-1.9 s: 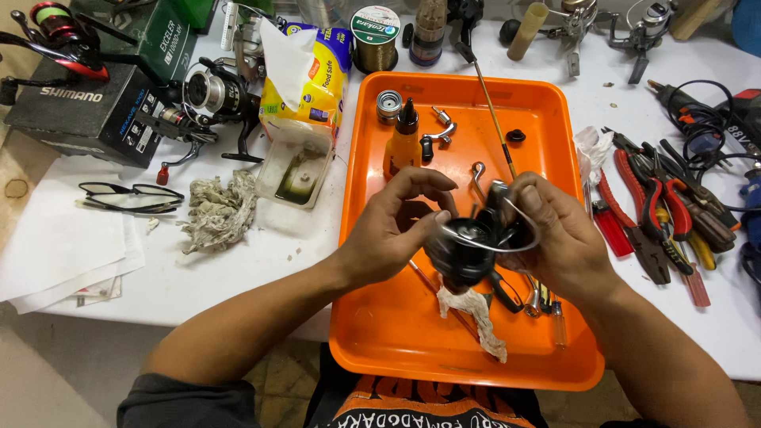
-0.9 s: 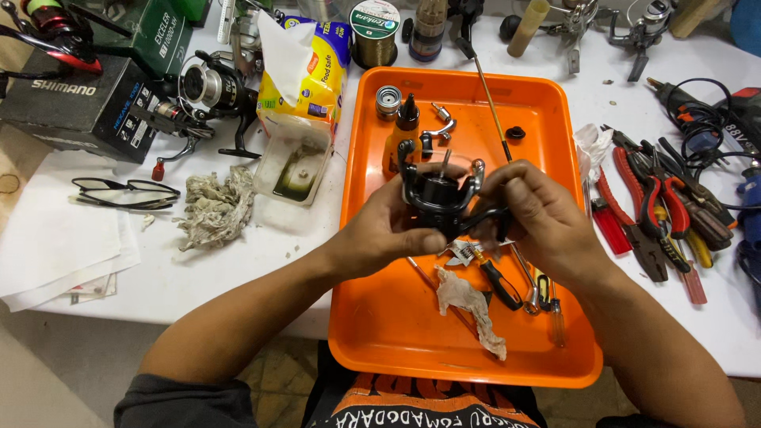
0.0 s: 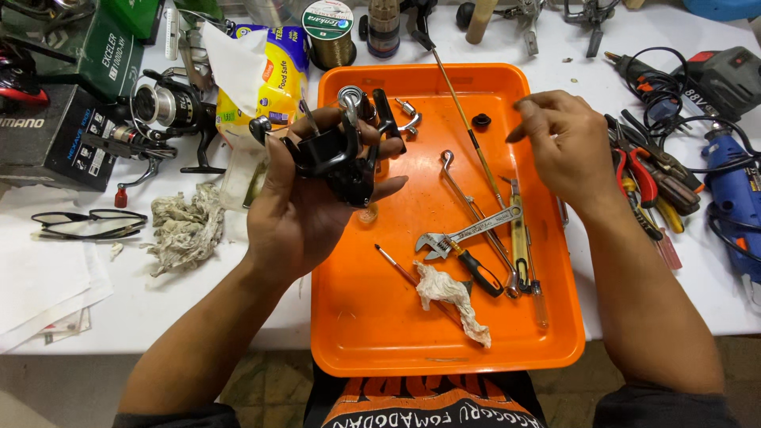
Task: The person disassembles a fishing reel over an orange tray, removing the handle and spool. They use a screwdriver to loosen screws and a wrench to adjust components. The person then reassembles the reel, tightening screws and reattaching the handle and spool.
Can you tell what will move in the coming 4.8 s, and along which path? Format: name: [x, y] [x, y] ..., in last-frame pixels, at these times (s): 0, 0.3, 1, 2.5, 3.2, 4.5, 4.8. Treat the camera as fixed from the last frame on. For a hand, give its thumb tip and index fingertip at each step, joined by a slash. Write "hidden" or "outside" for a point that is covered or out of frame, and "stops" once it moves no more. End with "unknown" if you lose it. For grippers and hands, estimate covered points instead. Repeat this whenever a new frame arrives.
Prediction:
black spinning reel body: [335, 160] [321, 168] [310, 160] [314, 178] [329, 193] [335, 187] [318, 175]
silver reel handle with black knob: [407, 125] [407, 125] [401, 127] [419, 199] [384, 215] [374, 214] [354, 217]
left hand: [274, 144]/[340, 115] [248, 143]/[315, 78] [259, 129]/[325, 116] [309, 205]/[328, 149] [345, 215]/[326, 166] [364, 199]/[331, 165] [345, 181]/[319, 152]
right hand: [522, 104]/[511, 137] [513, 126]/[501, 114] [416, 129]/[427, 125] [423, 217]/[427, 190] [385, 223]/[403, 210] [369, 211]/[382, 201] [389, 227]/[388, 214]

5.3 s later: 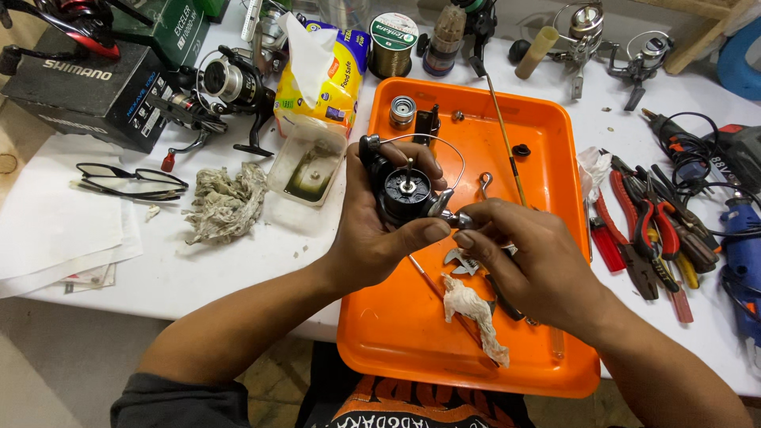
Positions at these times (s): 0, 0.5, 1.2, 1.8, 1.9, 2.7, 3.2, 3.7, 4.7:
black spinning reel body: [405, 195] [413, 200] [422, 173] [388, 146] [391, 145] [402, 183] [426, 205] [434, 209] [434, 205]
silver reel handle with black knob: [460, 221] [441, 231] [414, 245] [404, 221] [405, 222] hidden hidden hidden hidden
small silver handle screw cap: [458, 115] [458, 115] [458, 115] [458, 115] [458, 115] [471, 175] [481, 223] [470, 226] [472, 223]
left hand: [440, 223]/[401, 167] [452, 235]/[413, 167] [382, 161]/[446, 136] [376, 156]/[416, 164] [368, 151]/[414, 140] [407, 209]/[419, 177] [449, 233]/[442, 199] [468, 238]/[450, 213] [465, 237]/[452, 213]
right hand: [461, 237]/[466, 233] [454, 238]/[453, 220] [496, 190]/[492, 165] [456, 132]/[454, 104] [490, 69]/[493, 69] [468, 105]/[464, 113] [486, 232]/[485, 213] [472, 233]/[477, 216] [486, 224]/[484, 230]

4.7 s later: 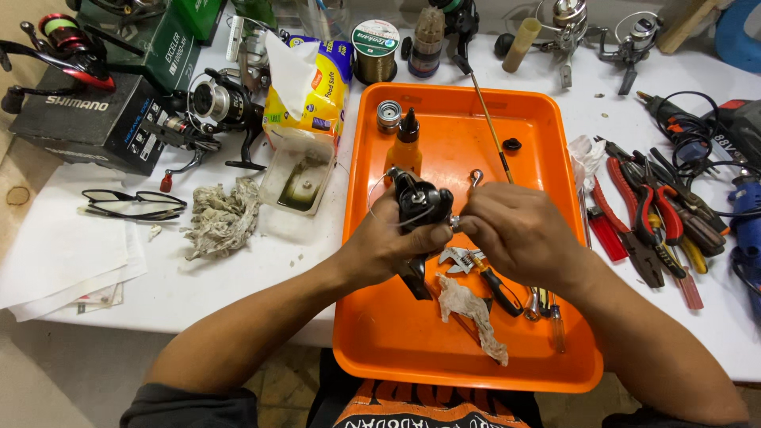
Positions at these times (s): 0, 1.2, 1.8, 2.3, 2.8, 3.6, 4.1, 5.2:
black spinning reel body: [420, 207] [430, 219] [422, 206] [428, 208] [427, 209] [426, 204] [429, 206] [435, 208]
left hand: [451, 236]/[438, 213] [461, 250]/[439, 204] [457, 229]/[439, 203] [449, 226]/[431, 191] [459, 232]/[436, 191] [458, 234]/[437, 191] [453, 227]/[440, 199] [455, 224]/[448, 192]
right hand: [467, 223]/[469, 228] [441, 255]/[469, 247] [433, 252]/[475, 250] [429, 252]/[469, 247] [431, 253]/[463, 223] [430, 252]/[462, 223] [456, 227]/[462, 238] [464, 235]/[474, 235]

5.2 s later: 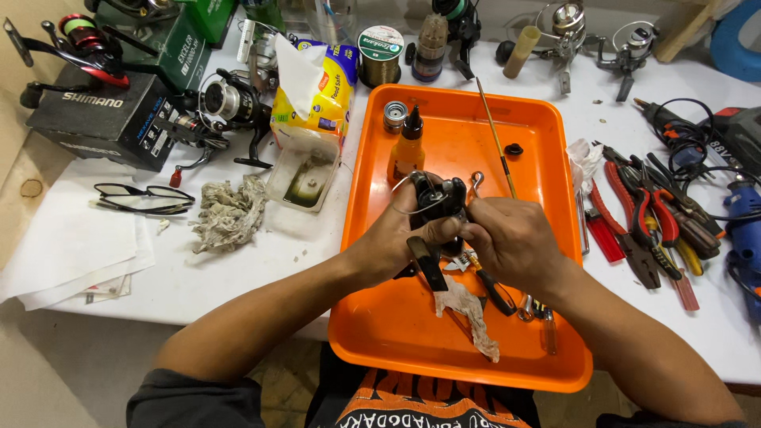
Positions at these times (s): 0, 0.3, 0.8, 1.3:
black spinning reel body: [438, 204] [437, 203] [436, 195] [525, 162]
left hand: [457, 220]/[451, 190] [456, 220]/[450, 189] [457, 206]/[440, 192] [467, 245]/[455, 241]
right hand: [465, 230]/[475, 232] [465, 232]/[473, 230] [454, 296]/[437, 232] [570, 194]/[536, 233]

